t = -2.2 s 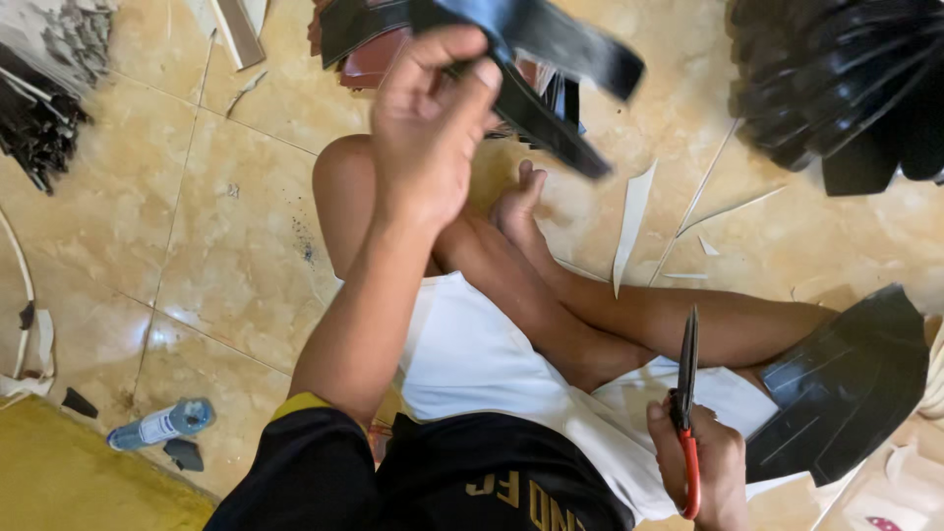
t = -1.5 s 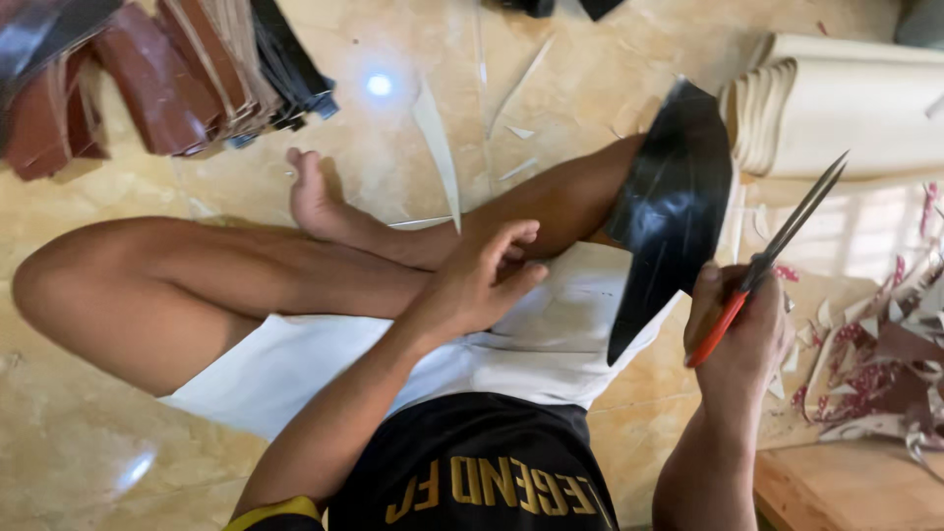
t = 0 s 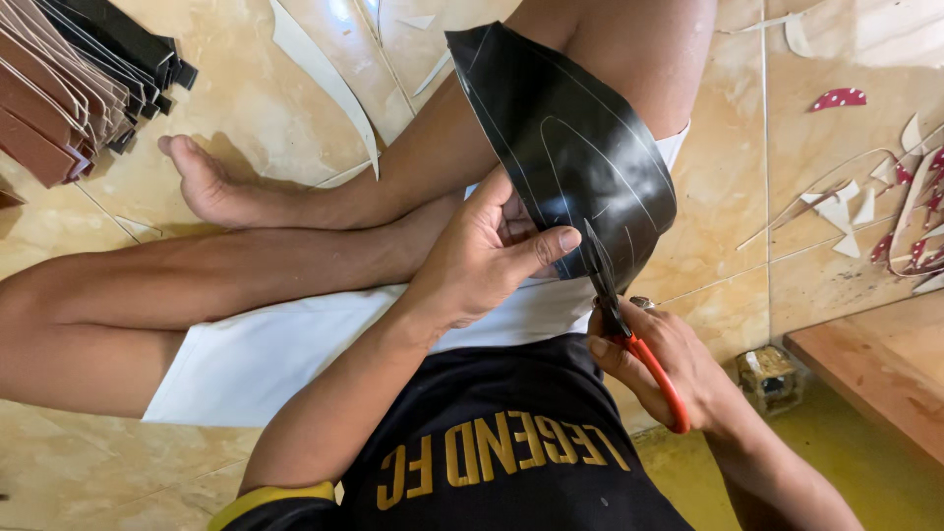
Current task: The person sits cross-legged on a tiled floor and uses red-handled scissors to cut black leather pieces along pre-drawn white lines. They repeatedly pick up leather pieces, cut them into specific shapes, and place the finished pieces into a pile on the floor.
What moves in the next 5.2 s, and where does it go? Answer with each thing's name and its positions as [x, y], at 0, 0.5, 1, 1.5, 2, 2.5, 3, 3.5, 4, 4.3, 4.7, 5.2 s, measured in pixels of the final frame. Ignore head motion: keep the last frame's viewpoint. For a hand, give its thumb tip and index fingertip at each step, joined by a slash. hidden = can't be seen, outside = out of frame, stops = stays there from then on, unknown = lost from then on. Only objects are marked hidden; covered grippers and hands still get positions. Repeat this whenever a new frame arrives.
red-handled scissors: [619, 324] [609, 326] [599, 318] [595, 320] [590, 317] [608, 367] [652, 397] [620, 371] [599, 356] [598, 363] [538, 223] [513, 223]
black leather sheet with white Y outline: [568, 155] [545, 170] [545, 189] [549, 217] [546, 234] [547, 289] [599, 333] [553, 265] [472, 224] [443, 217] [425, 210] [390, 201]
left hand: [569, 236]/[563, 170] [540, 217]/[535, 172] [552, 255]/[540, 211] [532, 242]/[508, 144] [520, 253]/[497, 181] [462, 291]/[463, 187] [544, 349]/[684, 293] [509, 301]/[543, 206] [460, 289]/[441, 168] [437, 279]/[393, 160] [420, 252]/[341, 125] [376, 226]/[287, 115]
right hand: [594, 343]/[606, 340] [590, 341]/[613, 364] [577, 334]/[589, 338] [589, 358]/[578, 326] [576, 350]/[574, 299] [598, 397]/[601, 400] [654, 440]/[641, 436] [615, 410]/[571, 369] [554, 376]/[525, 330] [528, 333]/[518, 318] [515, 215]/[496, 220] [502, 275]/[492, 273]

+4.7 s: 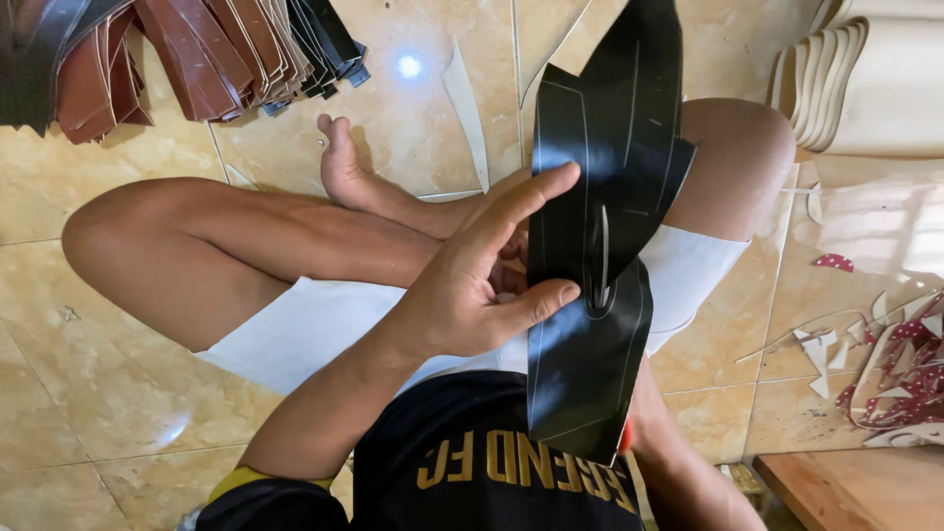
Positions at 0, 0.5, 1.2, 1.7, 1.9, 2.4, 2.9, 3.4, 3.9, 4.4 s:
red-handled scissors: [603, 288] [580, 280] [608, 286] [599, 296] [613, 321] [635, 359] [651, 352] [633, 351] [613, 325] [564, 309]
black leather sheet with white Y outline: [593, 258] [571, 242] [619, 251] [624, 266] [641, 292] [667, 362] [660, 378] [578, 318] [280, 78] [432, 105]
left hand: [572, 291]/[566, 169] [556, 259]/[538, 148] [596, 275]/[591, 149] [599, 273]/[579, 143] [627, 291]/[626, 169] [668, 325]/[689, 247] [659, 324]/[686, 261] [561, 348]/[606, 293] [397, 172]/[382, 137] [462, 208]/[450, 162]
right hand: [587, 275]/[564, 272] [556, 324]/[544, 318] [580, 319]/[568, 307] [583, 339]/[570, 329] [592, 331]/[580, 321] [613, 366]/[602, 355] [628, 356]/[616, 369] [614, 361]/[623, 372] [581, 336]/[584, 349] [539, 324]/[541, 324]

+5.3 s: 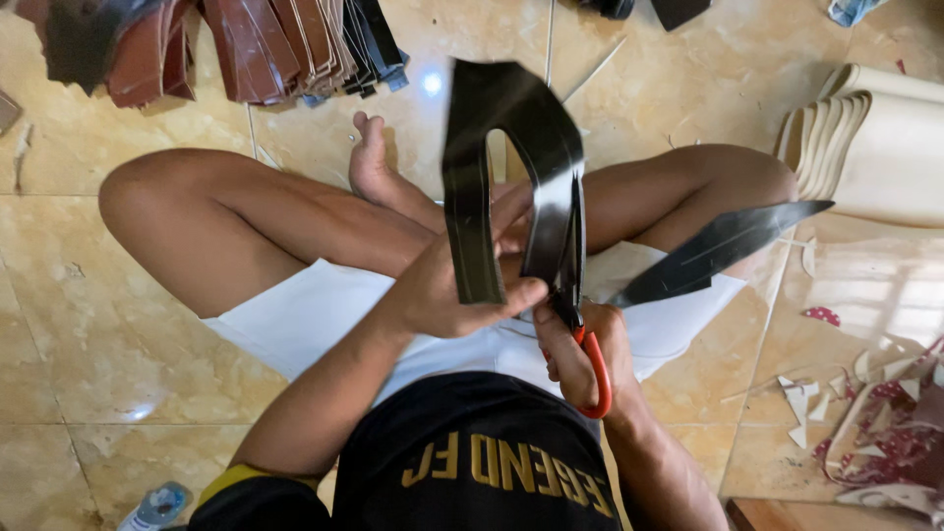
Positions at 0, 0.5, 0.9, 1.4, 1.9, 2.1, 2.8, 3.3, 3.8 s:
red-handled scissors: [578, 322] [567, 328] [579, 350] [578, 364] [582, 339] [575, 332] [604, 309] [697, 288] [572, 302]
black leather sheet with white Y outline: [513, 133] [496, 113] [520, 134] [519, 138] [548, 162] [547, 195] [553, 257] [542, 251] [493, 136]
left hand: [537, 282]/[526, 172] [537, 227]/[507, 107] [556, 263]/[542, 159] [544, 244]/[528, 145] [563, 261]/[551, 174] [566, 265]/[550, 166] [555, 322]/[568, 225] [549, 303]/[549, 251] [556, 196]/[554, 190]
right hand: [541, 306]/[551, 352] [545, 336]/[559, 352] [540, 335]/[543, 314] [545, 350]/[549, 357] [546, 330]/[554, 313] [546, 331]/[558, 329] [572, 306]/[561, 328] [608, 283]/[582, 276] [541, 302]/[550, 278]

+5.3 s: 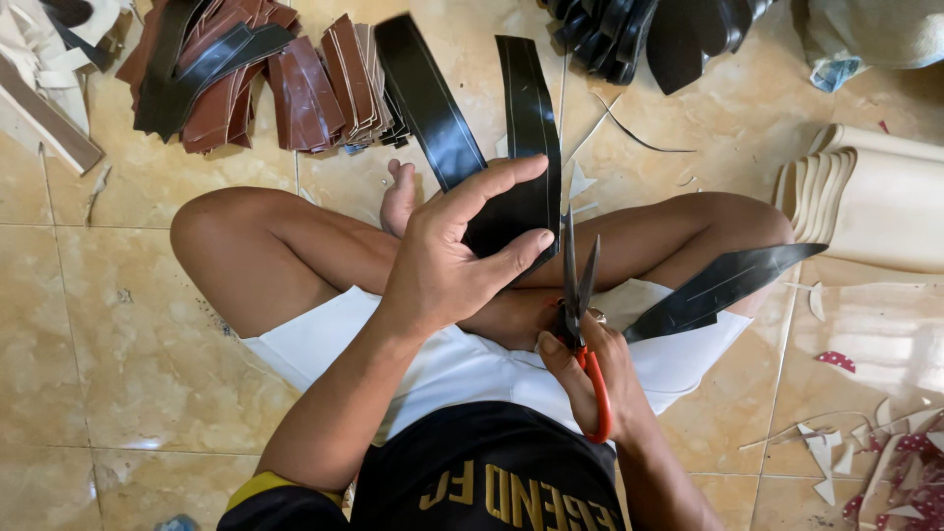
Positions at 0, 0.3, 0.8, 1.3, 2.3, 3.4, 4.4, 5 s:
red-handled scissors: [578, 327] [581, 330] [581, 340] [588, 340] [586, 330] [596, 345] [718, 298] [705, 287]
black leather sheet with white Y outline: [509, 207] [532, 229] [547, 235] [562, 250] [553, 276] [584, 302] [602, 310] [570, 189]
left hand: [545, 242]/[536, 173] [577, 260]/[573, 178] [572, 250]/[567, 187] [589, 273]/[583, 212] [568, 228]/[573, 158] [600, 284]/[608, 215] [587, 321]/[602, 280] [564, 210]/[564, 202]
right hand: [547, 338]/[552, 333] [546, 329]/[561, 324] [547, 330]/[552, 348] [556, 326]/[555, 354] [552, 344]/[555, 340] [565, 322]/[573, 325] [641, 318]/[648, 303] [631, 279]/[639, 286]

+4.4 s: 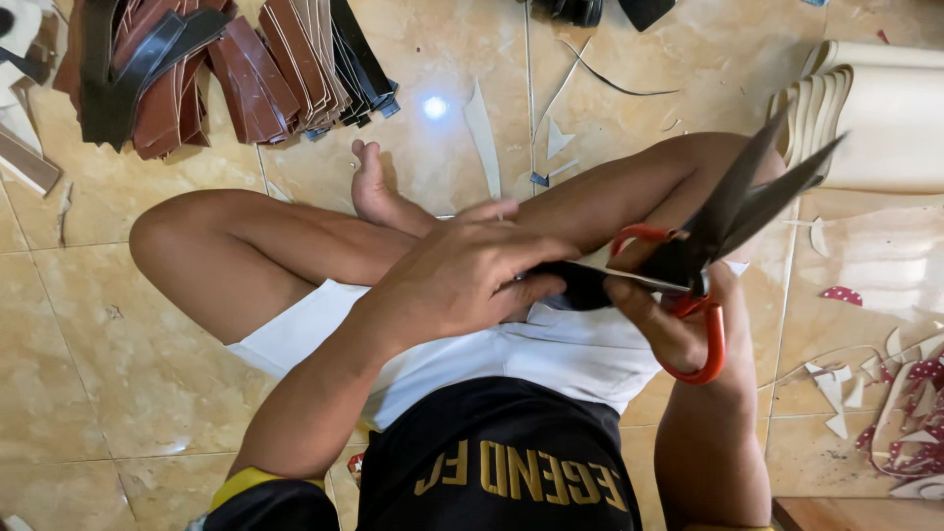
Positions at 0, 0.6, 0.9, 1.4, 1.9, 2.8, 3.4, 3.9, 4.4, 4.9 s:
red-handled scissors: [693, 258] [681, 247] [662, 247] [569, 324] [577, 331] [575, 317] [591, 279] [678, 258] [664, 271] [642, 290]
black leather sheet with white Y outline: [575, 285] [523, 164] [478, 129] [504, 144] [513, 151] [480, 136] [50, 103] [50, 103] [84, 36] hidden
left hand: [558, 299]/[571, 255] [509, 189]/[512, 180] [475, 161]/[469, 157] [498, 183]/[489, 180] [506, 193]/[501, 194] [454, 166]/[447, 166] [391, 201]/[366, 143] [468, 205]/[510, 167] [111, 76]/[76, 52] unknown
right hand: [616, 288]/[622, 271] [603, 249]/[614, 255] [631, 240]/[647, 229] [534, 330]/[548, 344] [543, 328]/[559, 349] [554, 326]/[580, 339] [559, 292]/[554, 300] [635, 259]/[624, 263] [613, 269]/[614, 270] [611, 297]/[618, 290]

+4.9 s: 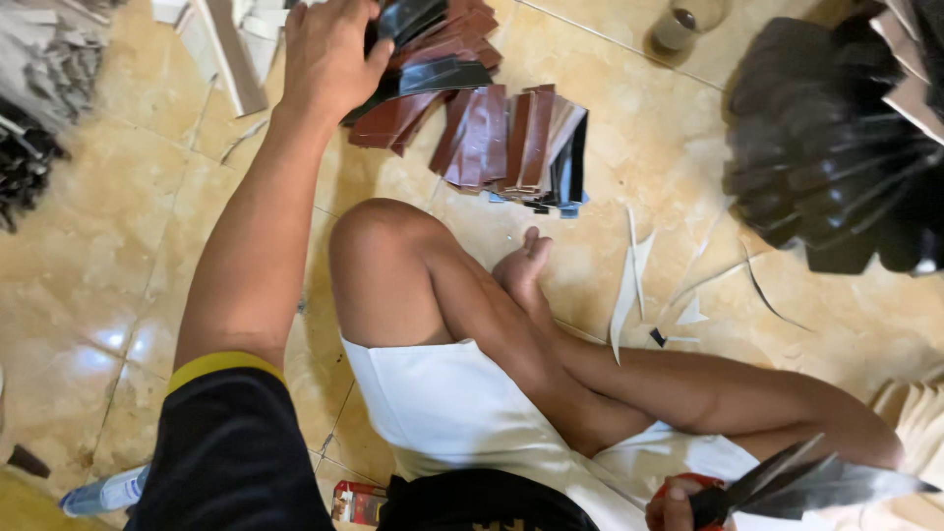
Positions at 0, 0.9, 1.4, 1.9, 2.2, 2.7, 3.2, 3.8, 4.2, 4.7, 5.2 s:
red-handled scissors: [723, 499] outside outside outside outside outside [711, 513] outside outside outside outside
pointed black leather piece: [841, 487] outside [763, 430] [769, 465] [767, 465] [794, 438] [749, 392] [822, 427] [820, 423] [818, 427] [841, 471]
right hand: [689, 486]/[695, 480] outside outside [707, 529]/[710, 510] [710, 525]/[696, 530] [680, 523]/[663, 528] [688, 505]/[662, 510] [676, 528]/[682, 499] [677, 530]/[680, 507] [672, 521]/outside [692, 522]/[691, 527]

